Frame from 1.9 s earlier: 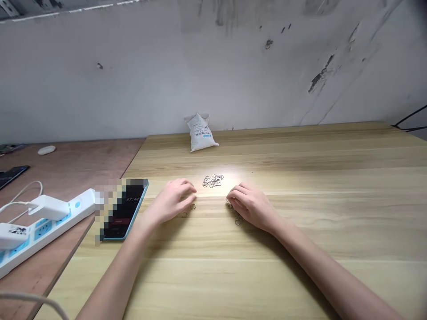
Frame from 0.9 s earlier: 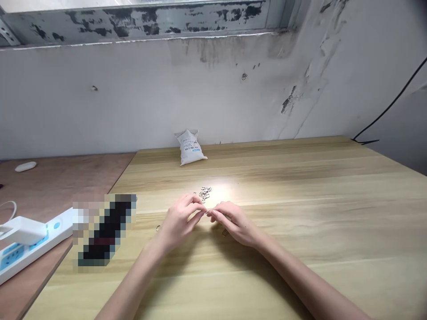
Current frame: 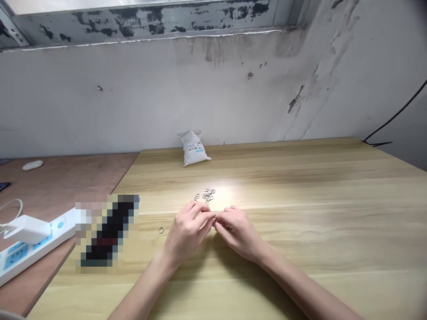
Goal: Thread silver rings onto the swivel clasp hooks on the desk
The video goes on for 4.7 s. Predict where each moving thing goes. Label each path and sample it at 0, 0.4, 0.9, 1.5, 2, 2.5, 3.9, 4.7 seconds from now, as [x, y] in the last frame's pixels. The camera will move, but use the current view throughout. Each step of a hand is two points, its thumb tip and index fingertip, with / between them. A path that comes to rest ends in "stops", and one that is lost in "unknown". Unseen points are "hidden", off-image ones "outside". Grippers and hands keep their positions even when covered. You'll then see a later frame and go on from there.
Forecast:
silver swivel clasp: [216, 217] [214, 216] [216, 214] [214, 220] [222, 213] [228, 208] hidden hidden
silver swivel clasp: hidden hidden hidden hidden hidden hidden [209, 197] [207, 221]
left hand: [210, 216]/[215, 215] [207, 215]/[216, 214] [207, 216]/[215, 215] [208, 219]/[211, 221] [207, 223]/[210, 225] [170, 230]/[175, 230] [207, 194]/[208, 196] [202, 221]/[211, 221]
right hand: [216, 221]/[216, 230] [216, 218]/[216, 231] [216, 218]/[218, 231] [220, 221]/[222, 230] [215, 227]/[209, 231] [230, 205]/[228, 207] [223, 199]/[219, 198] [209, 221]/[221, 234]

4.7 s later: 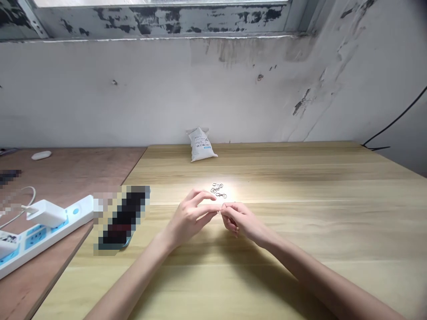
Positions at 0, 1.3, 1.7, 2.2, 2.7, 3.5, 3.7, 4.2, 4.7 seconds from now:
silver swivel clasp: [222, 208] [221, 216] [211, 208] [219, 214] [216, 235] [216, 230] stops
silver swivel clasp: [221, 195] [221, 195] [221, 195] [221, 195] [221, 195] [214, 203] [216, 206] [216, 212] [212, 216]
left hand: [214, 210]/[223, 210] [213, 215]/[218, 218] [208, 207]/[211, 208] [210, 212]/[215, 215] [193, 206]/[195, 211] [202, 207]/[206, 205] [210, 212]/[214, 209] stops
right hand: [221, 210]/[231, 223] [222, 212]/[226, 229] [218, 226]/[225, 235] [225, 217]/[222, 220] [221, 232]/[221, 234] [214, 203]/[214, 206] [216, 207]/[218, 207] [217, 211]/[215, 212] [217, 215]/[211, 217]

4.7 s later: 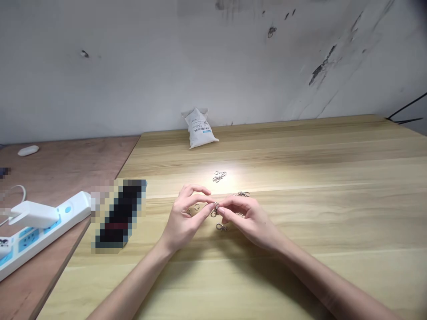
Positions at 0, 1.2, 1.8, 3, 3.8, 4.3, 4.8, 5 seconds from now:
silver swivel clasp: hidden hidden hidden hidden [217, 181] [223, 202] stops
left hand: [211, 204]/[215, 206] [215, 216]/[217, 222] [208, 204]/[211, 207] [187, 202]/[188, 206] [213, 179]/[212, 183] [221, 200]/[226, 201] [221, 205]/[221, 209] [222, 208]/[224, 207]
right hand: [220, 211]/[214, 212] [226, 217]/[231, 226] [221, 217]/[221, 223] [227, 228]/[224, 227] [239, 226]/[231, 205] [225, 207]/[217, 204] [229, 205]/[229, 216] [229, 206]/[232, 218]

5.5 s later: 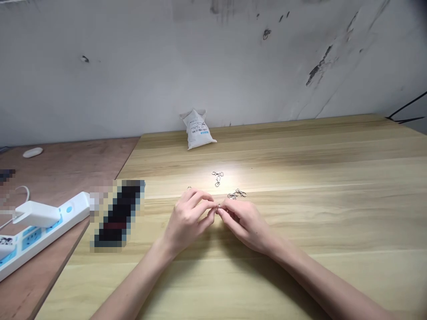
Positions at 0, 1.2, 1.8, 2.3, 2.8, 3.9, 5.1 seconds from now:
silver swivel clasp: [218, 208] [221, 218] hidden hidden hidden hidden hidden
silver swivel clasp: [218, 181] [218, 181] [214, 186] [214, 210] stops
left hand: [212, 207]/[217, 208] [188, 200]/[189, 204] [189, 199]/[191, 203] [211, 208]/[214, 209] [215, 214]/[217, 214] [213, 211]/[213, 213] [213, 211]/[218, 213]
right hand: [222, 211]/[224, 221] [224, 217]/[226, 223] [217, 184]/[222, 193] [215, 208]/[216, 216] [220, 207]/[217, 214] [220, 209]/[213, 210] [220, 209]/[215, 214]

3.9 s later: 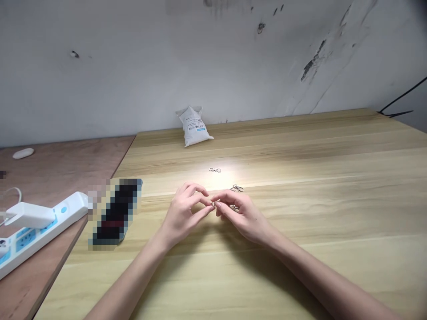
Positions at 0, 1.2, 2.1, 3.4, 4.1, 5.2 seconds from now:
silver swivel clasp: [215, 170] [215, 170] [215, 170] [215, 170] hidden [217, 192]
left hand: [211, 206]/[211, 208] [211, 206]/[216, 207] [205, 200]/[209, 201] [189, 195]/[190, 198] [188, 195]/[189, 198] [212, 203]/[213, 197]
right hand: [217, 204]/[211, 205] [218, 203]/[213, 209] [222, 206]/[213, 211] [216, 216]/[216, 214] [213, 177]/[213, 181] [212, 193]/[216, 201]

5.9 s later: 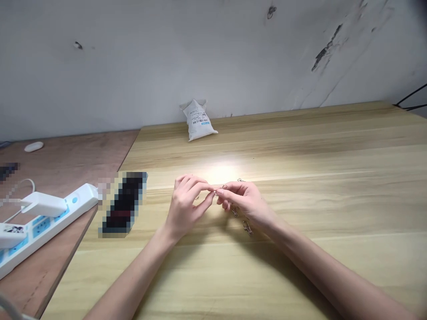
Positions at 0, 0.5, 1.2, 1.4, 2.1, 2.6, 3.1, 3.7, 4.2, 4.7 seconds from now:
small silver ring: [214, 191] [215, 192] [214, 194] [213, 192] [212, 191] [206, 189] [198, 192] hidden hidden hidden
bunch of silver swivel clasps: [242, 215] [242, 215] [242, 215] [242, 215] [242, 215] [242, 215] [237, 203] hidden hidden [235, 232]
left hand: [212, 191]/[213, 193] [214, 193]/[217, 195] [213, 196]/[216, 196] [210, 193]/[212, 195] [208, 191]/[210, 194] [203, 190]/[204, 192] [199, 203]/[193, 176] [210, 180]/[212, 167] [204, 193]/[209, 178] [204, 194]/[208, 180]
right hand: [218, 191]/[217, 199] [220, 195]/[216, 193] [224, 197]/[216, 197] [222, 199]/[215, 199] [221, 196]/[218, 201] [219, 203]/[212, 205] [237, 187]/[233, 171] [228, 244]/[214, 218] [215, 182]/[210, 169] [226, 260]/[217, 205]

